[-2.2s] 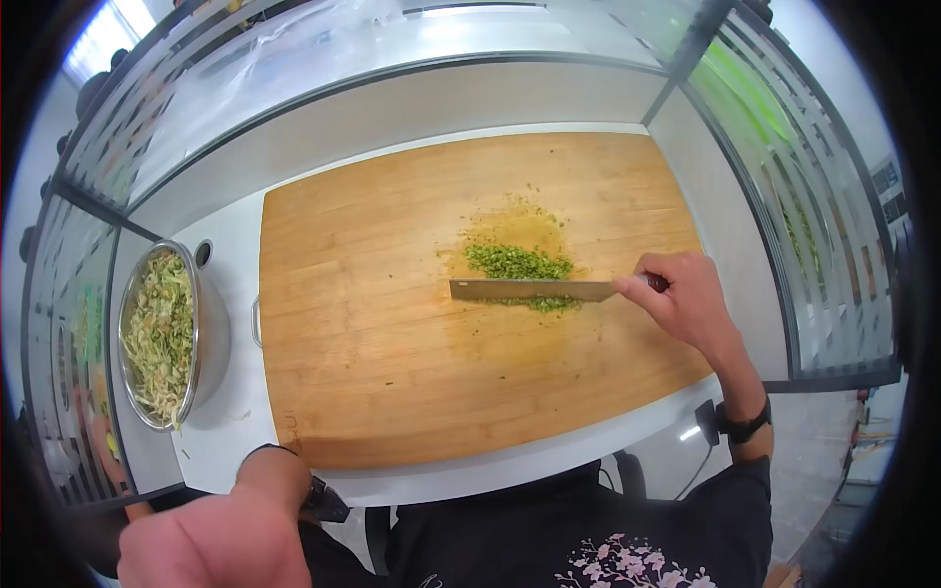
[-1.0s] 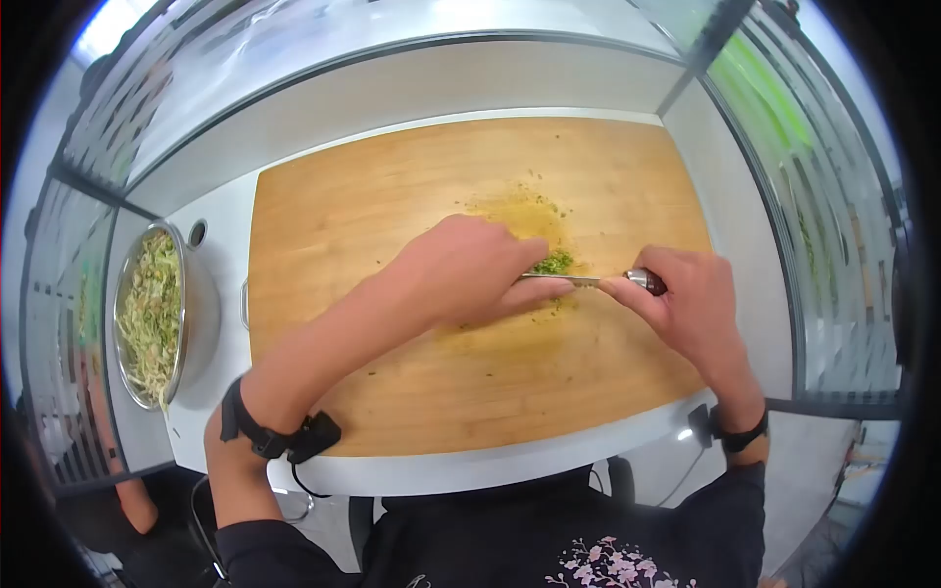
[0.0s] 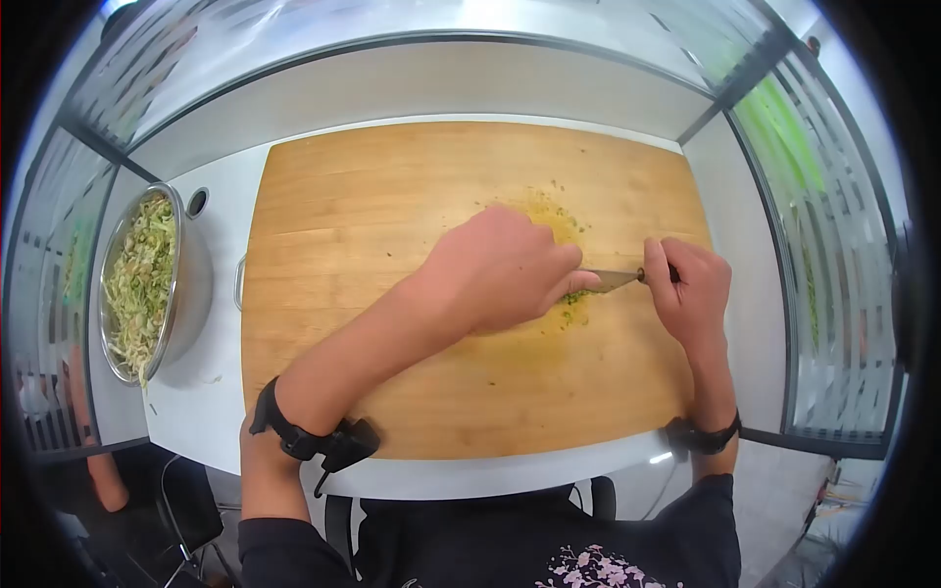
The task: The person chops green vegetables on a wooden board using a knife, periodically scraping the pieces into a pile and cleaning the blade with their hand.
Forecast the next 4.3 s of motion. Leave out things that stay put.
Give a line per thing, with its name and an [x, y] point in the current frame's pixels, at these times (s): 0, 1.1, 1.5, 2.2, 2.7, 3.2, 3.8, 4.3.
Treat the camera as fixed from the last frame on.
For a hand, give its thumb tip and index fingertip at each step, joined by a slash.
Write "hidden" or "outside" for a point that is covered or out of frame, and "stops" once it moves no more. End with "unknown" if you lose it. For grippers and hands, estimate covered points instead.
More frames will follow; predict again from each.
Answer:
steel cleaver with dark handle: [609, 279] [599, 285] [585, 278] [608, 286] [590, 277] [591, 264] [585, 256] [601, 261]
left hand: [584, 281]/[532, 278] [584, 264]/[534, 239] [559, 248]/[545, 202] [633, 254]/[597, 173] [595, 230]/[568, 144] [572, 209]/[546, 123] [561, 181]/[527, 118] [623, 208]/[588, 119]
right hand: [648, 242]/[665, 277] [648, 254]/[666, 284] [647, 241]/[676, 277] [663, 251]/[660, 278] [655, 235]/[662, 270] [666, 202]/[678, 255] [662, 206]/[665, 244] [664, 220]/[657, 256]

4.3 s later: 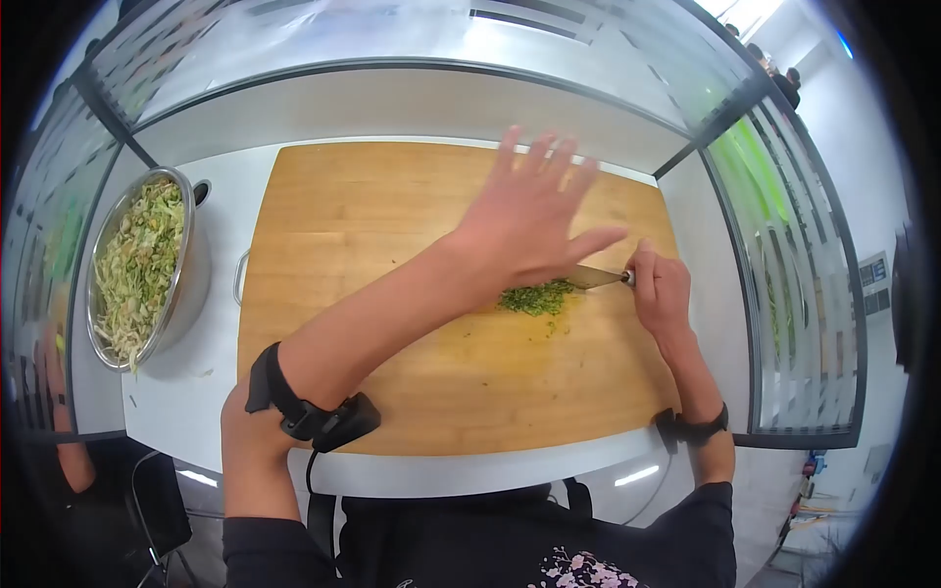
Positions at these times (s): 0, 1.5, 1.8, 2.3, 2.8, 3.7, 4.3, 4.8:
left hand: [608, 231]/[584, 155] [583, 238]/[541, 182] [581, 241]/[530, 191] [561, 235]/[529, 182] [575, 233]/[533, 189] [593, 236]/[544, 195] [588, 230]/[541, 192] [567, 228]/[530, 188]

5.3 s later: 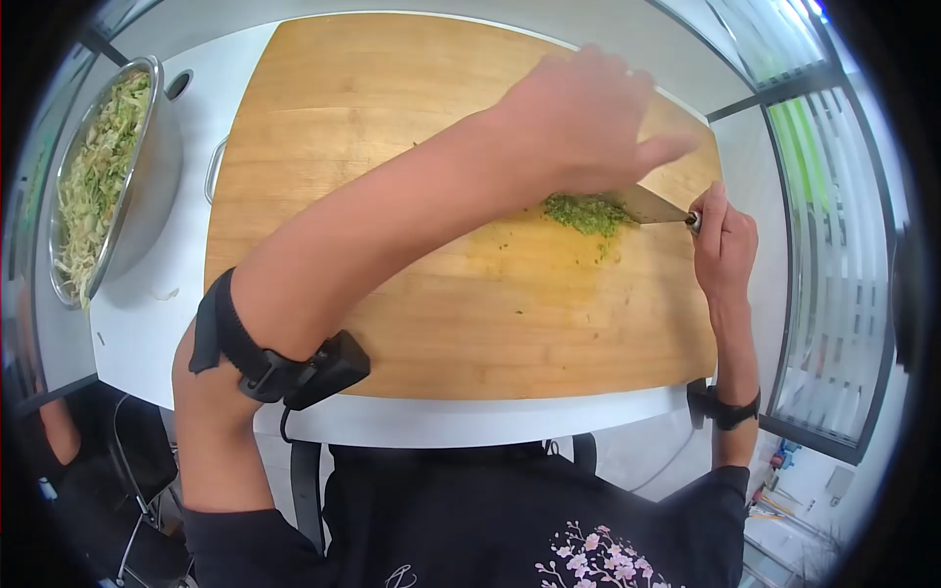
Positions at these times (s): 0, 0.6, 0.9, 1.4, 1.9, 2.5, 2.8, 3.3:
steel cleaver with dark handle: [641, 204] [631, 200] [636, 199] [640, 194] [642, 188] [635, 178] [634, 170] [641, 173]
left hand: [673, 146]/[630, 95] [652, 139]/[605, 75] [654, 135]/[615, 59] [674, 135]/[644, 49] [685, 131]/[651, 44] [661, 103]/[622, 38] [666, 102]/[629, 30] [691, 112]/[649, 28]
right hand: [712, 184]/[692, 217] [729, 179]/[703, 183] [715, 176]/[696, 182] [716, 177]/[702, 157] [719, 165]/[700, 154] [699, 149]/[696, 208] [701, 140]/[694, 200] [699, 151]/[689, 196]

